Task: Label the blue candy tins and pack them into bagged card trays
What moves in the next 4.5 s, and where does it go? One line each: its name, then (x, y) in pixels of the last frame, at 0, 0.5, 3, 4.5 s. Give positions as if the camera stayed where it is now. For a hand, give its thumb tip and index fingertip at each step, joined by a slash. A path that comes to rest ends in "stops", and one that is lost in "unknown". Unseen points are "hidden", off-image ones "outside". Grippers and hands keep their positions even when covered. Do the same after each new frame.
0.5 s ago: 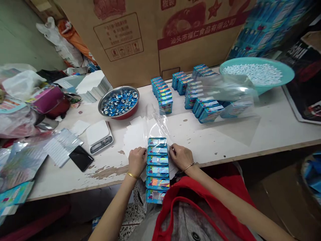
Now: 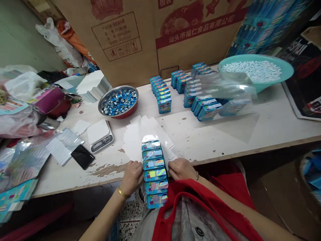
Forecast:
card tray filled with blue candy tins: (155, 174) (158, 176) (89, 154) (99, 146)
clear plastic bag: (153, 154) (157, 174) (89, 152) (98, 145)
blue and white folding card tray: (156, 134) (156, 134) (156, 134) (170, 162)
left hand: (144, 169)/(143, 175) (174, 210)/(172, 212) (72, 153)/(73, 157) (173, 184)/(170, 169)
right hand: (170, 168)/(172, 171) (187, 178)/(192, 185) (101, 141)/(110, 144) (185, 161)/(179, 163)

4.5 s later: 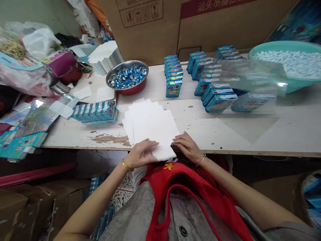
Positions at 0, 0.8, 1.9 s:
blue and white folding card tray: (158, 134) (170, 128) (167, 122)
left hand: (158, 159)/(160, 147) (166, 146)/(163, 149) (170, 140)/(170, 134)
right hand: (176, 144)/(171, 145) (184, 148)/(175, 145) (181, 146)/(180, 137)

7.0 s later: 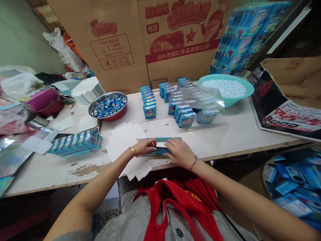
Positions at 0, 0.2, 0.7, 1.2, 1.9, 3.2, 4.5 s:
blue and white folding card tray: (160, 145) (162, 147) (162, 147) (164, 148) (170, 142) (168, 145) (167, 141)
left hand: (156, 149)/(155, 149) (158, 159)/(158, 152) (157, 156)/(157, 153) (157, 155)/(157, 153) (151, 142)/(160, 139) (164, 160)/(164, 163) (166, 161)/(163, 151)
right hand: (165, 151)/(164, 143) (170, 156)/(166, 150) (168, 156)/(171, 155) (167, 157)/(172, 158) (162, 162)/(159, 151) (182, 171)/(172, 162) (174, 162)/(169, 156)

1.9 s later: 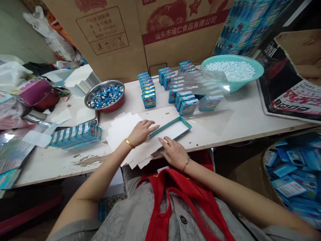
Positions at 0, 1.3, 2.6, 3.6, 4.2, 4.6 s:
blue and white folding card tray: (171, 131) (168, 134) (167, 131) (168, 127) stops
left hand: (151, 132)/(160, 129) (165, 149)/(164, 152) (166, 150)/(164, 140) (168, 148)/(168, 145) (171, 147)/(167, 148) (166, 150)/(166, 149)
right hand: (163, 152)/(159, 140) (182, 159)/(173, 150) (174, 151)/(170, 145) (174, 146)/(170, 143) (172, 146)/(171, 147) (174, 143)/(173, 132)

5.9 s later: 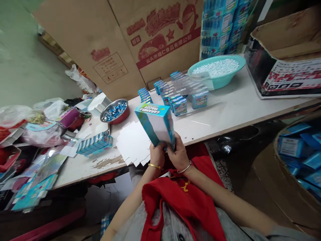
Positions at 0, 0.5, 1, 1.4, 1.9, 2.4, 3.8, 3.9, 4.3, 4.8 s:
blue and white folding card tray: (156, 125) (167, 126) (156, 124) (156, 125) (156, 131) (155, 128) (157, 126) (157, 123) (153, 117) (149, 108)
bunch of blue candy tins: (147, 100) (147, 100) (144, 103) (145, 103) (153, 114) (152, 107) (152, 107) (152, 107) (150, 104) (149, 100)
bunch of blue candy tins: (144, 94) (144, 94) (144, 94) (144, 94) (144, 94) (143, 96) (156, 123) (156, 123) (154, 119) (148, 113)
left hand: (165, 143)/(162, 142) (151, 125)/(148, 121) (147, 112)/(145, 99) (146, 108)/(144, 94) (155, 127)/(156, 109) (149, 99)/(142, 86) (156, 134)/(158, 116) (157, 134)/(160, 116) (160, 119)/(159, 107) (168, 109)/(171, 101)
right hand: (169, 144)/(170, 130) (175, 130)/(176, 126) (165, 131)/(166, 124) (166, 133)/(165, 123) (166, 134)/(166, 124) (161, 131)/(163, 125) (166, 130)/(163, 122) (166, 130)/(163, 121) (168, 88)/(169, 85) (189, 92)/(190, 95)

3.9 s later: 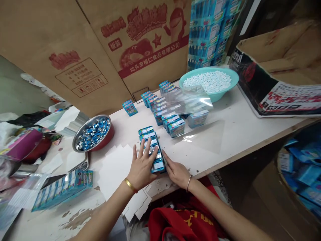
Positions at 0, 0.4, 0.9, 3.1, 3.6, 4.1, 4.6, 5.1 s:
blue and white folding card tray: (155, 157) (153, 160) (147, 148) hidden hidden outside outside (135, 233)
bunch of blue candy tins: (148, 136) (145, 136) (144, 135) hidden hidden (76, 230) (127, 211) (135, 199)
bunch of blue candy tins: (155, 159) (154, 163) (145, 156) hidden hidden outside outside outside
clear plastic bag: hidden (188, 105) (187, 111) (186, 148) (175, 156) (137, 172) (135, 168) (140, 165)
left hand: (158, 174)/(159, 149) (162, 159)/(158, 139) (176, 151)/(176, 137) unknown
right hand: (168, 165)/(162, 151) (166, 111)/(166, 106) (193, 117)/(195, 121) (174, 160)/(168, 155) (174, 169)/(170, 159) (140, 184)/(132, 181) (141, 181)/(139, 184) (142, 176)/(136, 175)

